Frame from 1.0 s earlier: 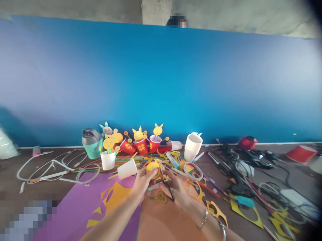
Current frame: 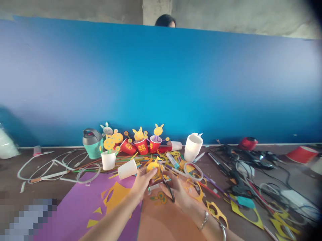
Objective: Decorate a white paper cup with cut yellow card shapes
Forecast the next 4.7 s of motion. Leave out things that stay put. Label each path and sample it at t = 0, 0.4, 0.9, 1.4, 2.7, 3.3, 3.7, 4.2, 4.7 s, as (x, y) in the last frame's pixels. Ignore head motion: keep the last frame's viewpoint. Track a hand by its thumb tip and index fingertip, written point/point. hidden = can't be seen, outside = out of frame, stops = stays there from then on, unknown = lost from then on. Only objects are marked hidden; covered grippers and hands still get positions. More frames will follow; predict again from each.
black-handled scissors: (166, 184) (166, 184) (167, 184) (167, 184) (166, 183) (167, 183) (166, 183) (168, 183) (173, 181)
small yellow card cutout: (153, 168) (154, 168) (154, 167) (154, 168) (153, 167) (153, 167) (154, 167) (156, 170) (159, 173)
left hand: (159, 168)/(159, 171) (159, 170)/(160, 173) (159, 169)/(159, 173) (160, 169)/(160, 173) (159, 169)/(156, 176) (159, 170)/(156, 178) (160, 172)/(161, 172) unknown

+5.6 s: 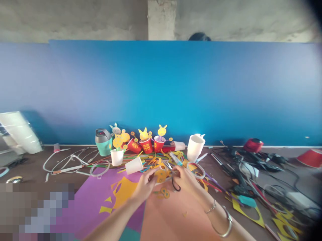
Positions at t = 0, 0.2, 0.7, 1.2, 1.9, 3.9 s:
small yellow card cutout: (162, 175) (162, 175) (167, 167) (174, 158) hidden (162, 158)
white paper cup with yellow strip: (134, 166) (134, 166) (136, 164) (155, 170) (157, 178) hidden
left hand: (159, 176)/(161, 170) (159, 180)/(162, 169) (134, 168)/(133, 153) (157, 175)/(149, 156) (160, 177)/(151, 166) unknown
right hand: (177, 176)/(172, 172) (169, 179)/(163, 175) (171, 171)/(172, 171) (174, 164)/(177, 165) unknown

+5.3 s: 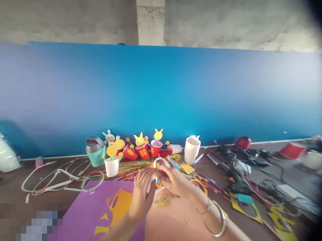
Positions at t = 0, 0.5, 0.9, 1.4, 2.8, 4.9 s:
thin white tape roll: (162, 167) (162, 168) (162, 168) (159, 171) (158, 175) (198, 175)
left hand: (153, 180)/(158, 171) (152, 179)/(157, 171) (152, 179)/(155, 176) (151, 176)/(151, 180) (148, 178)/(149, 181) (158, 183)/(145, 165)
right hand: (161, 176)/(158, 178) (163, 179)/(160, 181) (163, 179)/(161, 181) (162, 177)/(166, 183) (160, 177)/(166, 183) (163, 168)/(163, 172)

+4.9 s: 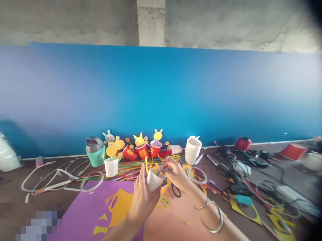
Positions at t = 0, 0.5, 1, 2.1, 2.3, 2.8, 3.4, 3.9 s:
small yellow card cutout: (157, 170) (157, 171) (158, 175) (158, 175) (159, 177) (158, 174) (155, 169) (155, 169)
right hand: (162, 168)/(163, 172) (161, 169)/(163, 171) (159, 169)/(161, 173) (164, 175)/(157, 171) (166, 176)/(160, 176) (164, 168)/(163, 168) (158, 171)/(160, 179) (159, 171)/(162, 179)

